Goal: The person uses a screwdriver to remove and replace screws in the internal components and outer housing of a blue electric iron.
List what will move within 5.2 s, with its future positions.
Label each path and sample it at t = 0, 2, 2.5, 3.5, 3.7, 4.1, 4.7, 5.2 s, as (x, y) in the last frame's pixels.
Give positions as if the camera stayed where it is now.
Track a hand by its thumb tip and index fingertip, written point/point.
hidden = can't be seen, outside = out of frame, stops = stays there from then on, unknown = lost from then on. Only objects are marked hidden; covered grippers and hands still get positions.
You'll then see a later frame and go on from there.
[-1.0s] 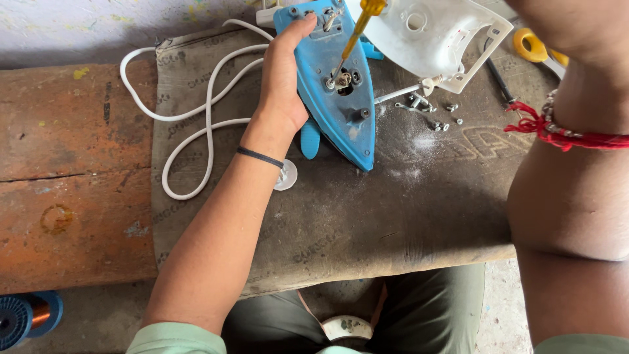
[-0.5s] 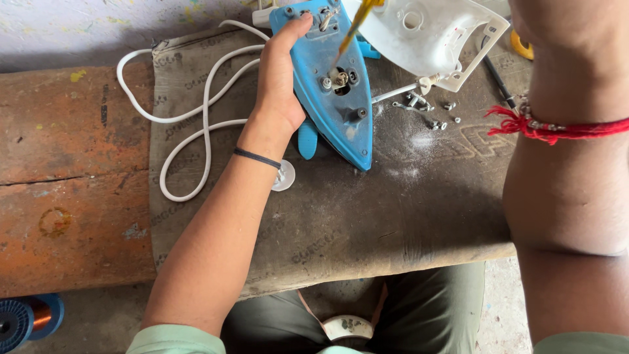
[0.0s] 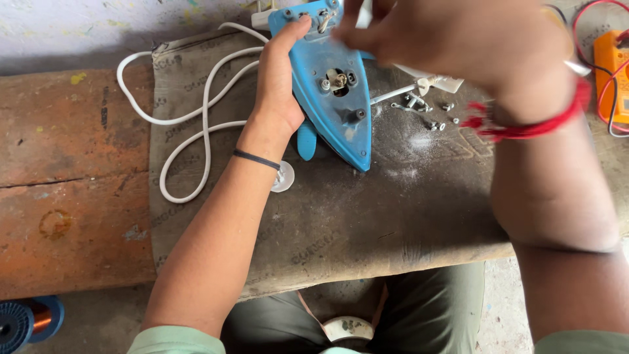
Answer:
blue electric iron body: (329, 85) (327, 77) (335, 79) (333, 76) (331, 67) (343, 75) (368, 74) (404, 64)
left hand: (301, 23)/(316, 21) (285, 20)/(307, 15) (271, 17)/(309, 6) (268, 8)/(304, 8) (278, 2)/(320, 3) (284, 10)/(358, 6) (307, 24)/(366, 17) (364, 50)/(391, 58)

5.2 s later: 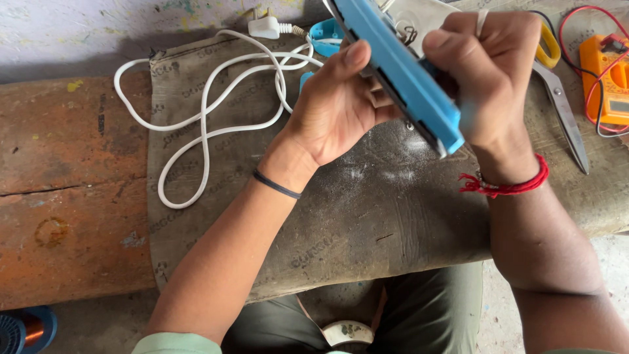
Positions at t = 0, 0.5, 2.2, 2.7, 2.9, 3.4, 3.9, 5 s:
blue electric iron body: (398, 69) (407, 62) (306, 68) (306, 62) (306, 62) (300, 62) (305, 59) (319, 67)
yellow-handled screwdriver: hidden hidden (511, 55) (487, 54) (494, 63) (481, 59) (478, 46) (458, 64)
left hand: (358, 56)/(385, 62) (362, 54)/(376, 11) (244, 48)/outside (247, 30)/outside (263, 53)/(334, 3) (242, 26)/(331, 5) (256, 28)/(330, 7) (270, 30)/(344, 20)
right hand: (441, 34)/(451, 79) (446, 20)/(458, 65) outside outside outside outside outside outside/(611, 30)

